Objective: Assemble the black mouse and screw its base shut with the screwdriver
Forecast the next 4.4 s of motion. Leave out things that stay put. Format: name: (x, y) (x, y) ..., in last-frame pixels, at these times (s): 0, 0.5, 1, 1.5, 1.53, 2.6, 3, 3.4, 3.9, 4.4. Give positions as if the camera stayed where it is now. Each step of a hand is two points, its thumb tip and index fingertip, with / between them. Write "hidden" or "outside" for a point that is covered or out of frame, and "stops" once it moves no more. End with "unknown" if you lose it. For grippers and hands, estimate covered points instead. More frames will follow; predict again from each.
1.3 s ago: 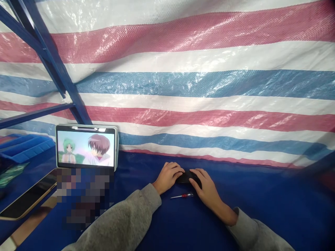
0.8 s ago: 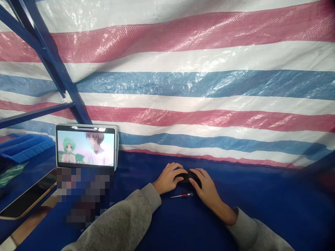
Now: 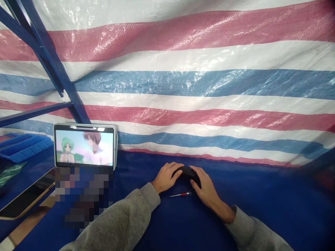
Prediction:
small red and clear screwdriver: (183, 195) (183, 195) (189, 197) (197, 164) (197, 164) (200, 165) stops
left hand: (182, 171)/(185, 166) (187, 179)/(189, 168) (187, 178)/(188, 167) (189, 184)/(191, 170) stops
right hand: (192, 179)/(190, 167) (197, 173)/(193, 171) (202, 193)/(197, 192) (198, 160)/(197, 164) (198, 160)/(197, 165) (200, 158)/(197, 161) (200, 159)/(191, 159) (200, 158)/(192, 157) (202, 161)/(191, 158) (201, 161)/(192, 158)

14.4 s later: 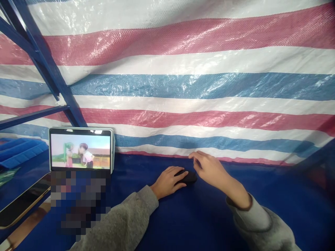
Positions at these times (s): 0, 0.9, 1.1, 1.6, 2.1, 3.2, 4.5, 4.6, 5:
small red and clear screwdriver: hidden hidden (195, 167) (197, 165) (190, 187) (184, 198) stops
black mouse top shell: hidden hidden hidden hidden hidden (185, 178) (183, 167) stops
black mouse base: (188, 177) (188, 177) (188, 177) (188, 177) (185, 173) hidden (184, 183) stops
left hand: (186, 186)/(189, 173) (186, 186)/(189, 173) (186, 186)/(189, 173) (186, 185)/(189, 172) (182, 180)/(185, 166) (184, 191)/(186, 169) (176, 169)/(177, 159) (177, 169)/(177, 158) (182, 185)/(181, 178)
right hand: (196, 161)/(189, 159) (194, 159)/(189, 158) (196, 160)/(189, 158) (199, 157)/(191, 156) (198, 185)/(188, 184) (188, 186)/(186, 173) (192, 171)/(188, 163) stops

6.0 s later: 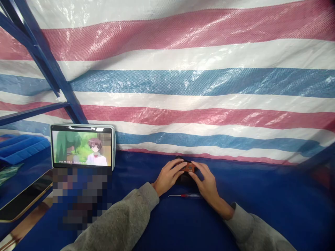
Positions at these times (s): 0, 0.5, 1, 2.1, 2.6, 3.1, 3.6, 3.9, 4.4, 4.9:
right hand: (191, 172)/(191, 162) (191, 173)/(191, 164) (191, 173)/(191, 163) (191, 173)/(191, 163) (191, 173)/(191, 163) (192, 173)/(191, 163) (192, 173)/(191, 163) (192, 173)/(191, 164) (194, 171)/(193, 178) (191, 175)/(191, 163)

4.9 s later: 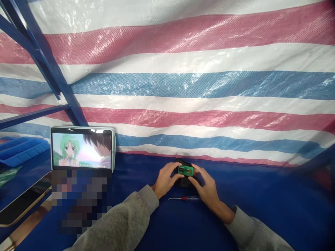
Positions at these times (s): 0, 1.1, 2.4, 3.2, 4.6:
black mouse top shell: (182, 162) (182, 162) (182, 162) (184, 167) (185, 178)
green and brown mouse circuit board: (186, 171) (187, 170) (186, 179) (186, 180) hidden
left hand: (184, 175)/(182, 165) (183, 175)/(183, 163) (182, 180)/(183, 175) (182, 180)/(183, 176) (183, 189)/(184, 163)
right hand: (191, 177)/(191, 165) (191, 176)/(191, 166) (199, 172)/(193, 177) (194, 174)/(189, 168) (188, 184)/(184, 169)

